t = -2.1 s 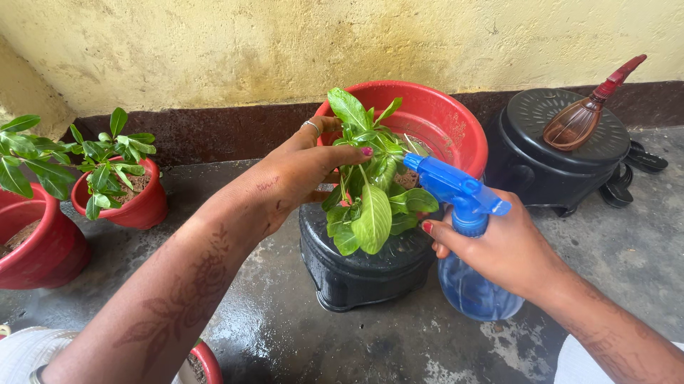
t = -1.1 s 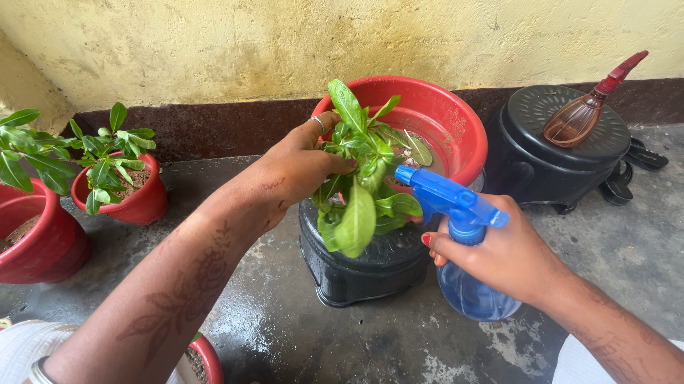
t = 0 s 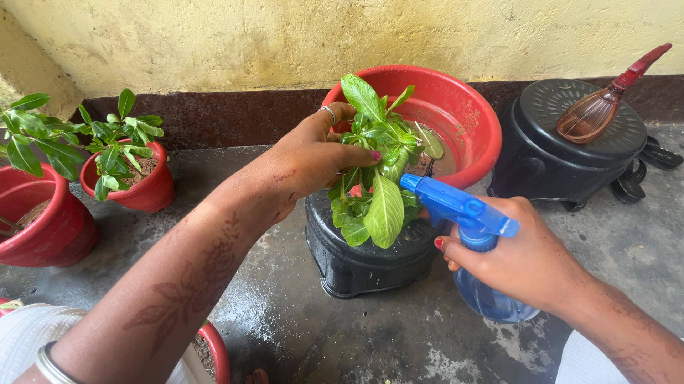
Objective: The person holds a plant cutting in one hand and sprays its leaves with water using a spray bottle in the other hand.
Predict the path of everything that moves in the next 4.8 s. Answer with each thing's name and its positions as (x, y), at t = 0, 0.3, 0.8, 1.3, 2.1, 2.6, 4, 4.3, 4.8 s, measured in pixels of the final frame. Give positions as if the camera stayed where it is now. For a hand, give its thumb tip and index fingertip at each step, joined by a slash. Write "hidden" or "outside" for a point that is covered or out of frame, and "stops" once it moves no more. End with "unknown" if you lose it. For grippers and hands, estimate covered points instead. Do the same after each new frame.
blue spray bottle: (484, 254) (488, 254) (490, 260) (499, 253) (504, 258) (517, 268) (503, 221) (504, 229) (506, 249)
leafy green plant cutting: (378, 161) (372, 158) (384, 157) (383, 149) (381, 148) (374, 145) (361, 137) (363, 136) (361, 144)
left hand: (375, 154)/(364, 116) (397, 162)/(357, 113) (381, 180)/(369, 105) (387, 158)/(359, 93) (368, 167)/(340, 116) (355, 148)/(335, 142) (348, 108)/(312, 92) (354, 110)/(346, 96) (360, 155)/(353, 120)
right hand: (435, 244)/(443, 237) (450, 247)/(440, 232) (445, 252)/(437, 232) (456, 244)/(453, 229) (462, 248)/(450, 222) (475, 256)/(473, 243) (462, 207)/(458, 191) (457, 214)/(461, 210) (458, 242)/(458, 231)

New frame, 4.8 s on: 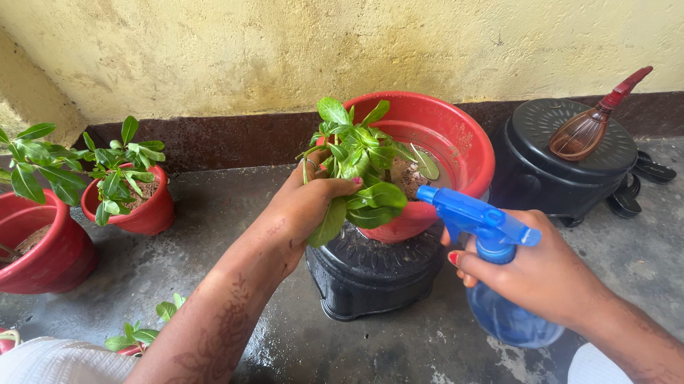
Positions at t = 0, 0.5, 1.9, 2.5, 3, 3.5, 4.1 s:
blue spray bottle: (501, 268) (501, 263) (498, 256) (488, 245) (491, 244) (481, 248) (482, 265)
leafy green plant cutting: (358, 169) (364, 169) (353, 164) (358, 172) (352, 178) (355, 180) (358, 184)
left hand: (357, 180)/(350, 145) (361, 182)/(355, 149) (347, 152)/(298, 120) (341, 160)/(343, 142) (349, 191)/(326, 157) (352, 189)/(326, 129) (352, 192)/(329, 136)
right hand: (455, 261)/(454, 250) (455, 255)/(452, 236) (459, 249)/(467, 248) (448, 235)/(453, 243) (451, 232)/(442, 207) (440, 239)/(450, 252) (438, 264)/(425, 246)

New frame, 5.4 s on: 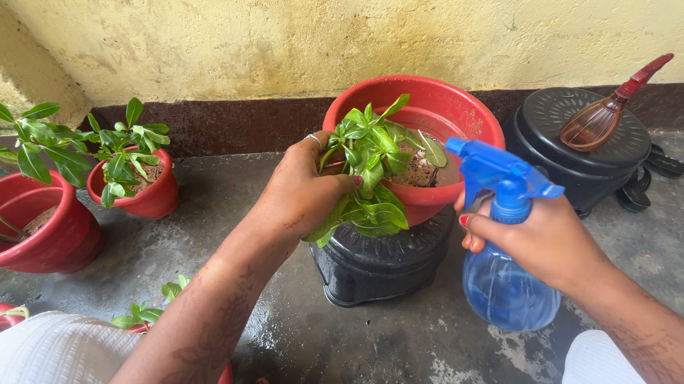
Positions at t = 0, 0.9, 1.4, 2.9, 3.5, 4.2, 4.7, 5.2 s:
blue spray bottle: (509, 235) (500, 244) (525, 269) (490, 222) (491, 220) (492, 213) stops
leafy green plant cutting: (369, 170) (385, 159) (387, 173) (377, 163) (383, 166) (372, 165) stops
left hand: (357, 180)/(358, 143) (367, 139)/(344, 108) (371, 139)/(370, 129) (343, 139)/(351, 120) (355, 150)/(351, 123) (354, 154)/(347, 132) (366, 157)/(360, 128) (368, 159)/(354, 129)
right hand: (466, 220)/(468, 208) (468, 233)/(464, 229) (485, 265)/(488, 244) (454, 189)/(451, 198) (453, 183)/(451, 188) (459, 171)/(453, 184) (458, 173)/(443, 184) (455, 174)/(441, 183)

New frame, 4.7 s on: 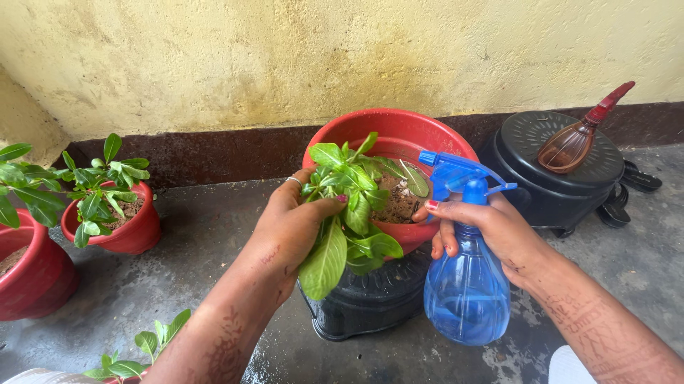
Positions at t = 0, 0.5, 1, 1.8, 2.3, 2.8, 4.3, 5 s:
blue spray bottle: (468, 249) (466, 249) (468, 253) (467, 253) (462, 264) (477, 258) (487, 263) (499, 262)
leafy green plant cutting: (349, 205) (352, 208) (361, 215) (369, 218) (371, 214) (370, 213) (377, 210) (370, 203)
left hand: (343, 198)/(336, 166) (345, 200)/(332, 167) (352, 207)/(333, 171) (364, 204)/(342, 175) (367, 201)/(342, 170) (360, 199)/(345, 178) (368, 200)/(350, 177) (361, 185)/(356, 164)
right hand: (434, 209)/(421, 219) (432, 210)/(419, 217) (436, 214)/(431, 222) (436, 215)/(428, 218) (430, 231)/(419, 235) (445, 220)/(443, 230) (453, 221)/(448, 230) (466, 222)/(460, 236)

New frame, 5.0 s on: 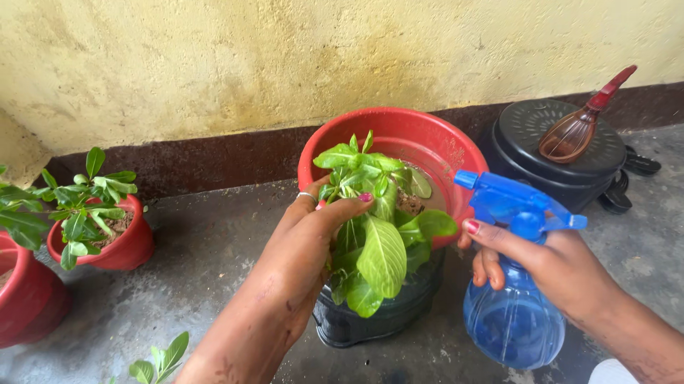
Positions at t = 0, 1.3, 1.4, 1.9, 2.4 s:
blue spray bottle: (516, 271) (513, 252) (512, 247) (515, 251) (515, 258)
leafy green plant cutting: (375, 215) (354, 207) stops
left hand: (365, 198)/(357, 173) (346, 216)/(336, 177) (344, 213)/(327, 173) (339, 182)/(330, 174) (330, 203)/(330, 181)
right hand: (478, 229)/(471, 243) (470, 211)/(469, 226) (473, 208)/(469, 222) (470, 210)/(472, 223) (477, 221)/(476, 231)

